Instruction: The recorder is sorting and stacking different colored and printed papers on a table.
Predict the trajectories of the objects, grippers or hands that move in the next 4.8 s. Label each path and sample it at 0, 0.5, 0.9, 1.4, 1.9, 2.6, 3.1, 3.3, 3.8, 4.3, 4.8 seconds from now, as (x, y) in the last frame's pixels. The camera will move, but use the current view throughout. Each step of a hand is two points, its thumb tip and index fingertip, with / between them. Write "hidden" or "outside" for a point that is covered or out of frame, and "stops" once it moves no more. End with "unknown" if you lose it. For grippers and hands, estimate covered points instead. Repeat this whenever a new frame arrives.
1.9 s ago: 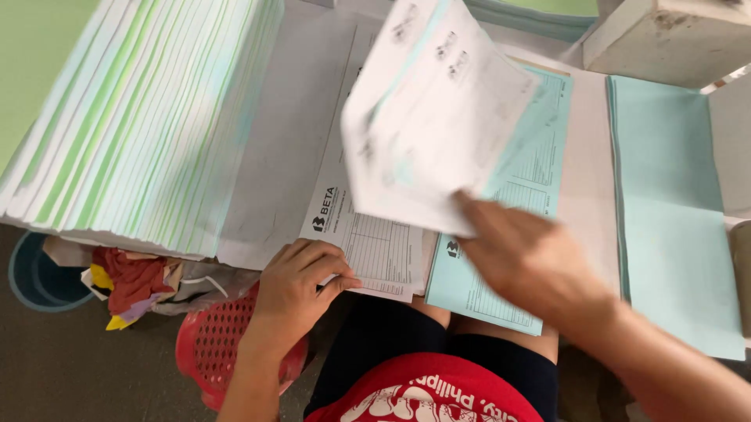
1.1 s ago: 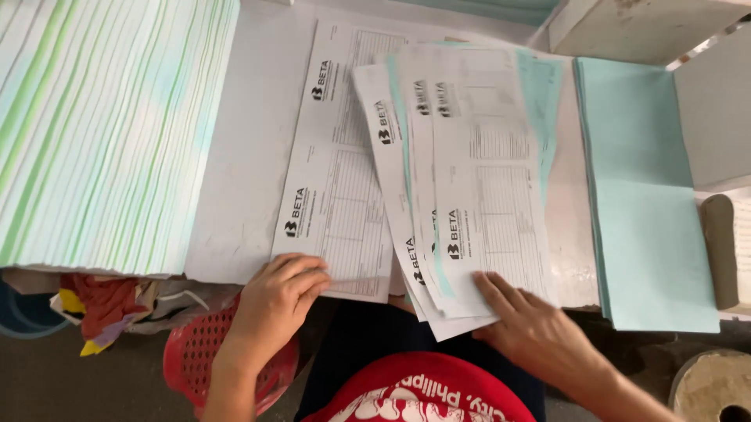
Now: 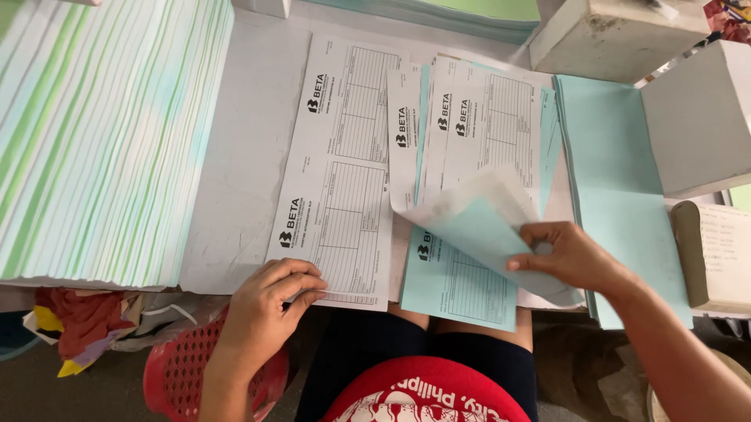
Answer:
bunch of white and blue printed forms: (481, 170) (381, 136) (354, 140) (461, 185) (493, 158) (355, 157) (432, 203) (444, 195) (452, 173) (502, 103) (356, 159)
left hand: (321, 296)/(317, 287) (318, 288)/(315, 279) (338, 293)/(307, 258) (305, 293)/(301, 286) (308, 298)/(300, 293) (316, 289)/(302, 277) (326, 317)/(331, 275) (320, 309)/(323, 280) (320, 305)/(293, 298) (312, 290)/(310, 281) (317, 287)/(313, 274)
right hand: (511, 268)/(526, 251) (397, 265)/(406, 246) (450, 215)/(404, 204) (477, 326)/(474, 318) (554, 221)/(553, 173) (363, 265)/(365, 257) (489, 327)/(493, 315) (492, 326)/(502, 325) (496, 269)/(514, 267) (578, 160)/(583, 142) (370, 272)/(363, 266)

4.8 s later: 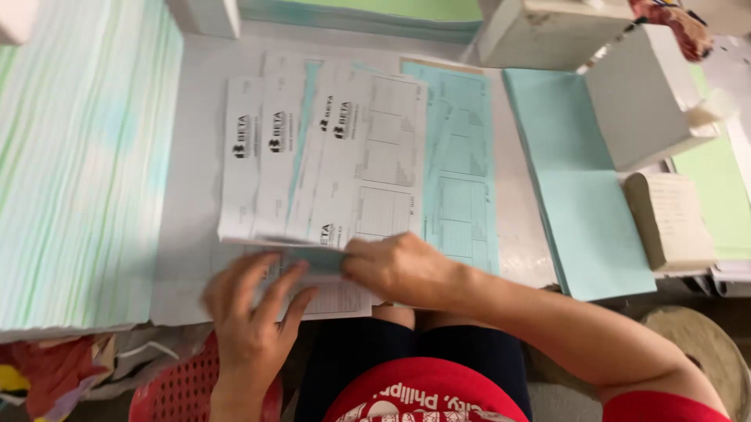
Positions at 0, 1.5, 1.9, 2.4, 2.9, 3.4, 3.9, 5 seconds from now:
bunch of white and blue printed forms: (334, 164) (423, 173) (423, 174) (571, 125) (464, 115) (460, 153) (452, 162) (423, 171)
left hand: (306, 295)/(302, 282) (307, 269)/(251, 248) (460, 307)/(314, 216) (367, 188)/(294, 144) (273, 190)/(240, 170) (317, 224)/(229, 162) (314, 235)/(190, 148) (286, 207)/(270, 187)
right hand: (358, 274)/(350, 269) (449, 289)/(460, 275) (459, 280)/(467, 271) (621, 119)/(611, 3) unknown

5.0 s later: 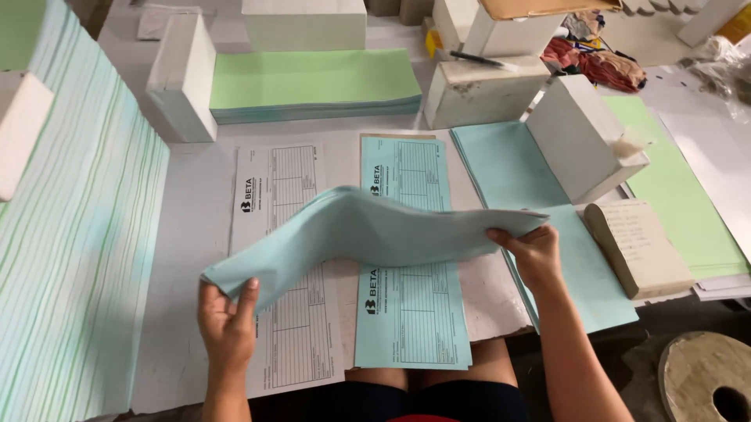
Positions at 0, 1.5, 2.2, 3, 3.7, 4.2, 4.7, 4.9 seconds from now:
bunch of white and blue printed forms: (370, 229) (514, 146) (496, 129) (483, 171) (514, 212) stops
left hand: (252, 282)/(237, 267) (453, 23)/(445, 30) (424, 156)/(401, 119) (433, 214)/(421, 185) (500, 237)/(482, 216) (503, 260)/(477, 202) (349, 290)/(332, 235) (292, 304)/(283, 264)
right hand: (497, 238)/(504, 217) (600, 63)/(600, 103) (504, 168)/(527, 138) (516, 214)/(525, 201) (582, 349)/(614, 324) unknown

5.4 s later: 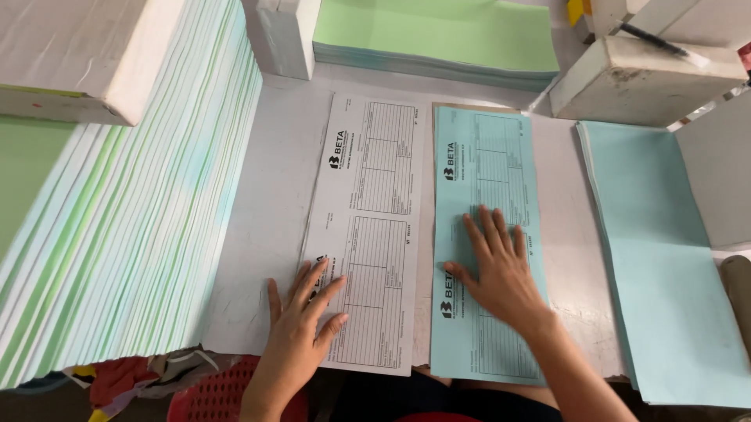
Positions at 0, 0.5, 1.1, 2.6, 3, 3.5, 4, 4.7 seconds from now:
bunch of white and blue printed forms: (366, 229) (362, 227) (372, 201) (378, 227) (453, 256) (502, 220) (509, 226) (488, 221)
left hand: (346, 319)/(345, 280) (278, 333)/(285, 318) (357, 375)/(352, 337) (357, 359)/(354, 349) (372, 378)/(377, 352) (376, 362)/(369, 353) (373, 358)/(367, 351) (360, 348)/(357, 337)
right hand: (440, 274)/(460, 221) (356, 355)/(359, 345) (431, 300)/(424, 270) (382, 371)/(381, 341) (515, 351)/(494, 365) (518, 369)/(522, 352) (535, 343)/(546, 337) (510, 331)/(516, 317)

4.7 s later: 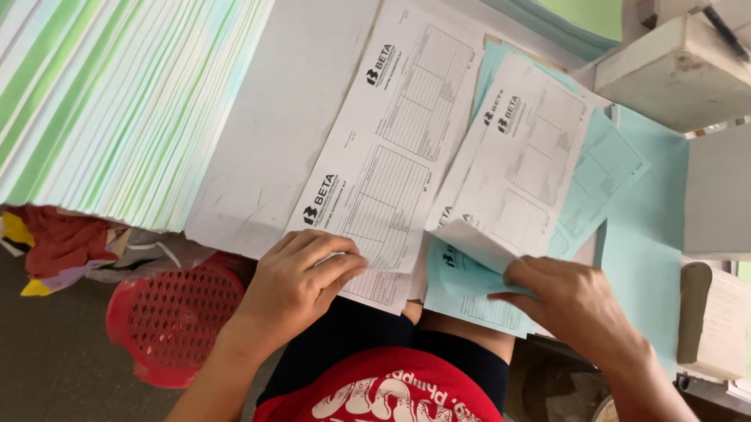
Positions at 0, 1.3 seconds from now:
bunch of white and blue printed forms: (522, 176) (481, 210)
left hand: (356, 275)/(357, 264) (338, 301)/(348, 277)
right hand: (505, 291)/(513, 280) (523, 330)/(528, 308)

